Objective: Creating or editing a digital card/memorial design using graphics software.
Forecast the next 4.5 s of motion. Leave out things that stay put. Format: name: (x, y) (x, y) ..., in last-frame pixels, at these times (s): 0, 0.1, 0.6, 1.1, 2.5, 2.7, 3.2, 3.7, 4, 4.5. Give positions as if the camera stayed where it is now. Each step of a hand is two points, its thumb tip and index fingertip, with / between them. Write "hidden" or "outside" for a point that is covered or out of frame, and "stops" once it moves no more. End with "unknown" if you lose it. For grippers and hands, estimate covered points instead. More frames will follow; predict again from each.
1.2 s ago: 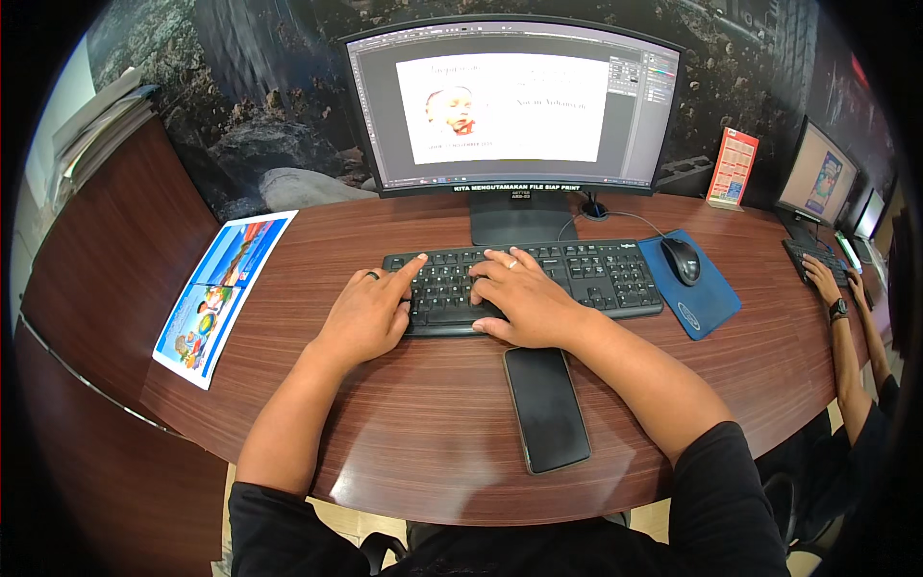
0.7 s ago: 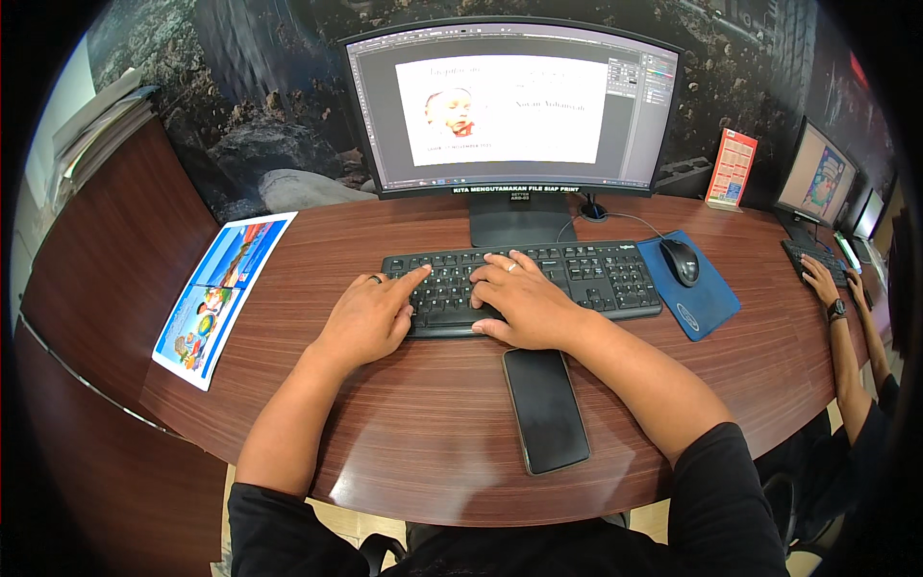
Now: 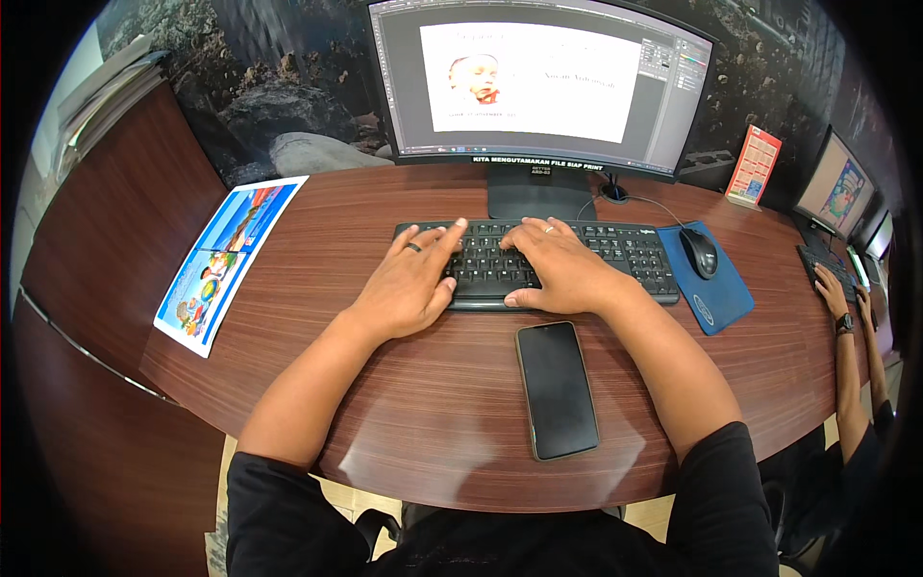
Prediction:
left hand: (448, 286)/(465, 228) (439, 274)/(446, 214) (407, 268)/(429, 207) (412, 274)/(443, 216) (409, 278)/(446, 233) (410, 279)/(445, 241) (410, 269)/(436, 238) (414, 275)/(441, 238) (410, 273)/(439, 236) (394, 267)/(426, 231)
right hand: (513, 304)/(507, 248) (512, 300)/(509, 247) (545, 268)/(519, 250) (546, 259)/(516, 246) (517, 280)/(501, 274) (516, 280)/(501, 275) (515, 278)/(493, 264) (513, 281)/(497, 276) (506, 284)/(496, 281) (525, 256)/(517, 253)

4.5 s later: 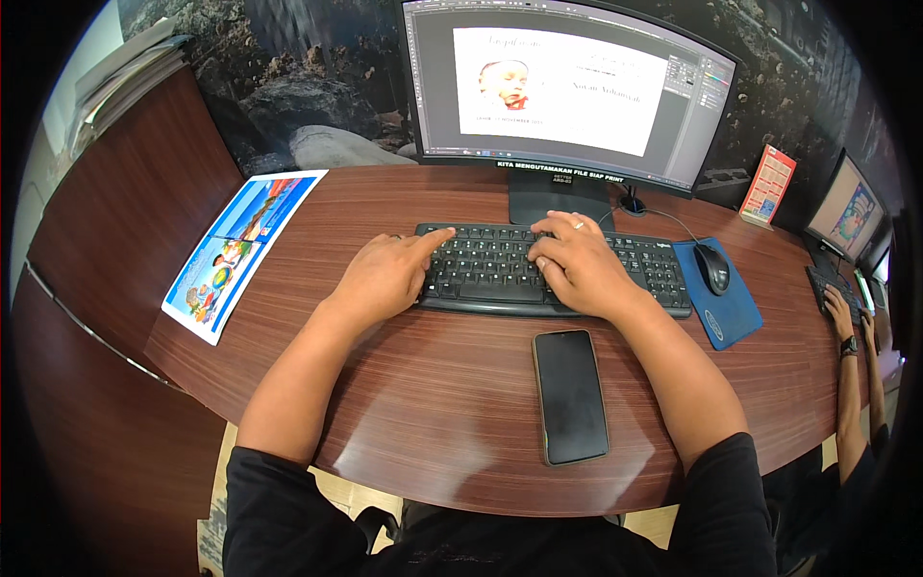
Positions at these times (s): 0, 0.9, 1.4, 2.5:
right hand: (544, 262)/(536, 258) (532, 273)/(526, 257) (536, 280)/(524, 279) (535, 274)/(519, 266)

